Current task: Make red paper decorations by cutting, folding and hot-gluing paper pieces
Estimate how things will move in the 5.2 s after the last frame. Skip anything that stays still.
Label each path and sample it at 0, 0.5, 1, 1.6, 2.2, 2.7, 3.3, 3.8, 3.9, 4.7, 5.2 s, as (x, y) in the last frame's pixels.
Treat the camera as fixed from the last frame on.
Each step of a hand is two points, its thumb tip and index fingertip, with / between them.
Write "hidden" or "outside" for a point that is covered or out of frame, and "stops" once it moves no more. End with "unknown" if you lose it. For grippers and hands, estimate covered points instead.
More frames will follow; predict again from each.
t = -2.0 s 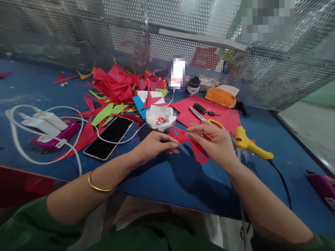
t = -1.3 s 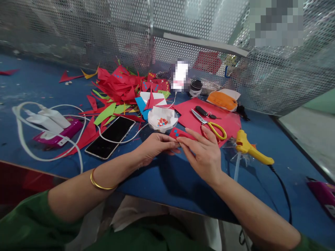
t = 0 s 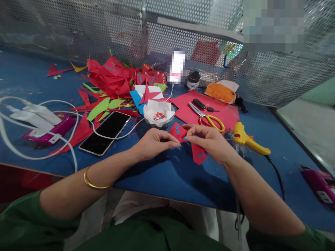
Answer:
red paper butterfly with blue dots: (187, 139) (187, 139) (183, 141) (179, 136) (185, 142) stops
small blue paper dot: (185, 138) (185, 136) (180, 140) (178, 140) hidden hidden hidden hidden hidden hidden hidden
left hand: (180, 145)/(181, 146) (177, 134)/(168, 135) (179, 142)/(176, 144) (178, 141)/(178, 143) (178, 142)/(177, 142) (179, 144)/(177, 144) stops
right hand: (185, 137)/(188, 139) (186, 135)/(188, 138) (183, 137)/(184, 141) (180, 138)/(182, 142) (184, 137)/(182, 132) (183, 140)/(181, 134) stops

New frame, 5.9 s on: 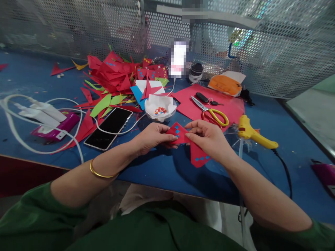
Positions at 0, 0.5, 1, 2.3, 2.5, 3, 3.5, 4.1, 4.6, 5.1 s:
red paper butterfly with blue dots: (187, 139) (188, 139) (190, 137) (190, 136) (190, 134) (182, 133) (195, 118) (186, 101) (124, 42) hidden
left hand: (182, 139)/(179, 139) (180, 139)/(180, 139) (181, 130)/(177, 137) (183, 131)/(173, 134) (182, 127)/(173, 136) (177, 110)/(171, 121) (203, 145)/(196, 132) (173, 100)/(173, 103) (122, 55)/(116, 46) (123, 58)/(122, 60)
right hand: (185, 134)/(185, 129) (185, 134)/(185, 129) (189, 132)/(188, 128) (190, 131)/(189, 127) (191, 130)/(189, 126) (208, 134)/(190, 131) (214, 124)/(201, 119) (213, 123)/(212, 109) (206, 129)/(202, 127) (202, 135)/(194, 135)

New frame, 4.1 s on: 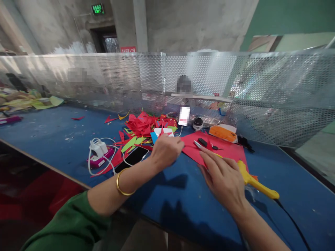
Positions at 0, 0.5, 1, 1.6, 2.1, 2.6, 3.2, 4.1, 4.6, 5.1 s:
red paper butterfly with blue dots: (187, 146) (154, 110) hidden hidden hidden hidden hidden hidden hidden hidden
notched red paper sheet: (204, 146) (204, 146) (204, 146) (204, 146) (202, 148) (204, 155) (202, 165) (197, 195) (208, 195) (210, 203)
scissors with red and yellow handles: (202, 148) (202, 148) (202, 148) (202, 148) (209, 153) (212, 152) (211, 157) stops
left hand: (179, 145)/(179, 147) (152, 116)/(150, 111) (152, 117)/(151, 118) (195, 160)/(194, 167) (195, 148)/(190, 144) (193, 151)/(193, 151) unknown
right hand: (202, 163)/(199, 154) (201, 168)/(198, 166) (199, 172)/(194, 172) (215, 157)/(214, 157) (207, 158)/(210, 152) (209, 152)/(213, 151) unknown

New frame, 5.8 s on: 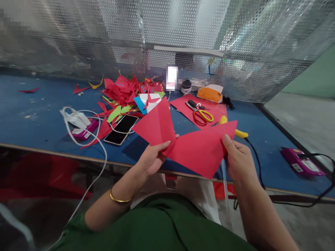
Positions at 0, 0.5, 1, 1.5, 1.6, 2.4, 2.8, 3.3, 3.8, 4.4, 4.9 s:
notched red paper sheet: (178, 146) (139, 87) (186, 168) (178, 155) (178, 155) (168, 135) (167, 135) (169, 136) (171, 137) (171, 138) (171, 140)
scissors with red and yellow handles: (198, 112) (198, 112) (198, 112) (198, 112) (198, 112) (198, 112) (205, 112) (235, 125) (202, 152) (193, 149) (190, 146)
left hand: (172, 140)/(173, 134) (163, 114)/(149, 100) (176, 144)/(184, 135) (169, 126)/(171, 135) (174, 132)/(173, 135) (170, 130)/(169, 127) (169, 130)/(169, 127) (170, 130)/(169, 126) (173, 133)/(171, 128) stops
right hand: (222, 135)/(215, 142) (232, 132)/(225, 129) (195, 152)/(189, 147) (186, 155)/(182, 148) (185, 156)/(180, 150) (196, 117)/(198, 113) (198, 111)/(199, 112) (224, 134)/(229, 123) (197, 164)/(197, 157) (191, 156)/(192, 161) (187, 154)/(190, 158)

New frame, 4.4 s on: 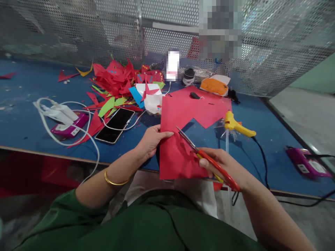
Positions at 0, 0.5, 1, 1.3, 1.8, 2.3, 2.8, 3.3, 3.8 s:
scissors with red and yellow handles: (199, 153) (196, 149) (194, 149) (194, 150) (194, 149) (194, 150) (193, 150) (193, 150) (189, 147)
left hand: (177, 134)/(175, 127) (175, 133)/(174, 127) (175, 133)/(172, 127) (175, 134)/(172, 127) (174, 134)/(172, 127) (174, 134)/(173, 127) (171, 129)/(173, 127) (170, 130)/(173, 128) (173, 131)/(175, 129)
right hand: (196, 161)/(195, 163) (191, 157)/(193, 161) (189, 155)/(189, 160) (189, 156)/(188, 159) (189, 155)/(188, 159) (189, 156)/(186, 157) (188, 157)/(184, 154) (189, 159)/(187, 152) (184, 154)/(183, 154)

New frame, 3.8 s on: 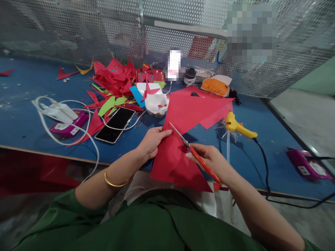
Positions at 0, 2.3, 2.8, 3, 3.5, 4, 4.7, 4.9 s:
notched red paper sheet: (174, 141) (171, 158) (170, 155) (170, 151) (166, 160) (145, 168) (164, 181) (153, 184)
scissors with red and yellow handles: (191, 148) (199, 146) (212, 189) (198, 180) (208, 139) (199, 151) (187, 148) (186, 147)
left hand: (174, 132)/(176, 129) (171, 133)/(172, 130) (167, 126)/(169, 126) (167, 126)/(169, 126) (170, 134)/(171, 134) (169, 130)/(167, 130) (166, 131)/(162, 127) (167, 131)/(164, 128)
right hand: (185, 155)/(184, 155) (194, 149)/(195, 147) (215, 207)/(201, 194) (202, 191)/(199, 193) (206, 137)/(203, 147) (201, 159)/(203, 166) (185, 154)/(191, 160) (181, 153)/(185, 158)

